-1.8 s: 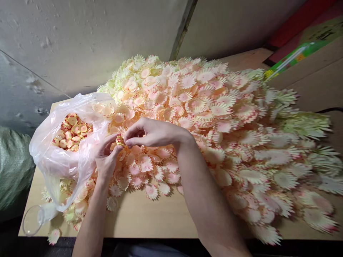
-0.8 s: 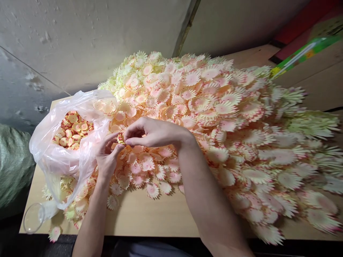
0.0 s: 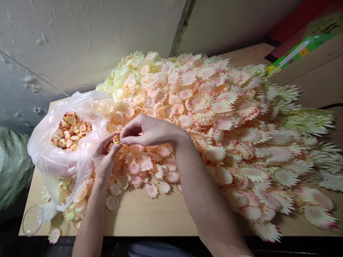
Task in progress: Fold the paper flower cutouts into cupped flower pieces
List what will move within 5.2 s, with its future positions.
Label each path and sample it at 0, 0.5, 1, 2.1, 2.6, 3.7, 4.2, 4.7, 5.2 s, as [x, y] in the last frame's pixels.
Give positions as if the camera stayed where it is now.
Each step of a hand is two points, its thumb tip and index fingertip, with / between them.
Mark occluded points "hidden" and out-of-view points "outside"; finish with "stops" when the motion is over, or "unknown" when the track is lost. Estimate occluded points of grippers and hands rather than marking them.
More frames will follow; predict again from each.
left hand: [120, 145]/[114, 135] [121, 146]/[114, 135] [121, 146]/[114, 135] [117, 144]/[111, 135] [121, 147]/[115, 137] [119, 142]/[112, 142] [112, 142]/[112, 144] [122, 144]/[115, 141] [119, 142]/[114, 143]
right hand: [124, 144]/[123, 147] [123, 143]/[124, 147] [126, 140]/[126, 145] [120, 139]/[126, 141] [120, 142]/[121, 144] [124, 142]/[124, 145] [126, 141]/[126, 141] [122, 140]/[126, 143] [118, 141]/[122, 143]

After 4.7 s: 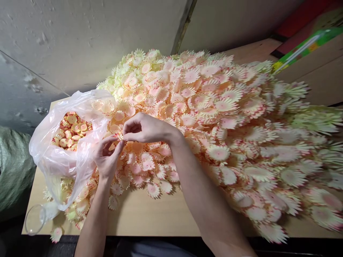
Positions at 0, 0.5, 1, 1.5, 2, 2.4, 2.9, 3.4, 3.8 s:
left hand: [123, 144]/[116, 140] [120, 142]/[115, 142] [118, 142]/[115, 141] [116, 142]/[115, 141] [120, 143]/[118, 138] [117, 141]/[116, 137] [117, 141]/[118, 138] [117, 142]/[118, 140] [113, 139]/[107, 139]
right hand: [123, 139]/[127, 142] [119, 141]/[123, 143] [115, 142]/[122, 144] [128, 134]/[130, 136] [125, 133]/[121, 128] [118, 139]/[125, 128] [120, 139]/[123, 130] [122, 138]/[123, 130] [122, 138]/[123, 132]

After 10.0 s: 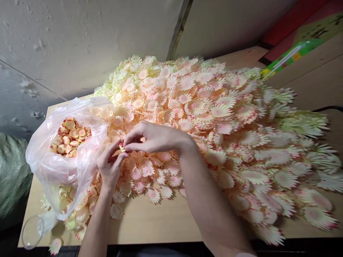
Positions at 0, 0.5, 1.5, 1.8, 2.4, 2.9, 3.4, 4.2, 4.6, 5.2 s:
left hand: [128, 155]/[120, 141] [126, 154]/[118, 141] [125, 153]/[118, 140] [126, 153]/[119, 141] [122, 150]/[118, 142] [120, 150]/[115, 139] [115, 149]/[112, 138] [120, 150]/[115, 138] stops
right hand: [130, 150]/[127, 157] [130, 148]/[129, 154] [128, 149]/[126, 155] [131, 149]/[127, 155] [132, 148]/[133, 150] [123, 156]/[128, 153] [122, 152]/[122, 152] [126, 149]/[127, 151] [129, 145]/[128, 146] [127, 144]/[126, 140]

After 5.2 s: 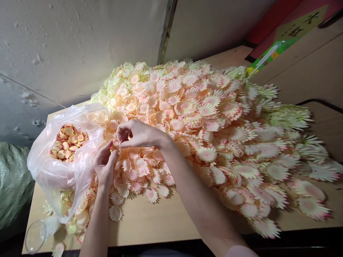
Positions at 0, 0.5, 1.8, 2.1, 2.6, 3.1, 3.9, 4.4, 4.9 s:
small stack of red-tipped paper flower cutouts: [116, 146] [116, 147] [117, 145] [117, 144] [116, 144] [116, 147] [113, 147] [106, 156] [113, 153]
left hand: [116, 151]/[111, 142] [117, 149]/[109, 145] [117, 150]/[118, 147] [117, 149]/[117, 147] [116, 150]/[118, 147] [115, 149]/[117, 146] [117, 151]/[112, 152] [109, 153]/[109, 158] [117, 151]/[108, 141]
right hand: [122, 146]/[121, 143] [121, 149]/[125, 142] [122, 148]/[125, 145] [123, 149]/[124, 145] [122, 148]/[125, 146] [123, 149]/[124, 146] [121, 143]/[117, 136] [120, 119]/[120, 119] [114, 152]/[118, 151]

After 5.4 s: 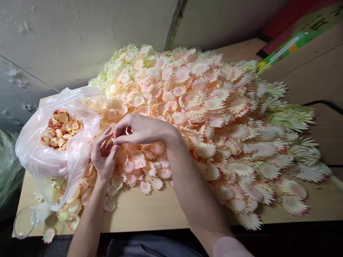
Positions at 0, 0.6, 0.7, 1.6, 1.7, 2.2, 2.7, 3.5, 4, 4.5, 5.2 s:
right hand: [117, 143]/[118, 145] [115, 149]/[118, 143] [114, 148]/[117, 142] [116, 113]/[119, 119] [117, 135]/[119, 132] [119, 143]/[117, 139] [121, 141]/[120, 137] [121, 140]/[121, 139] [122, 134]/[120, 132] [128, 126]/[130, 125] [123, 141]/[121, 139]

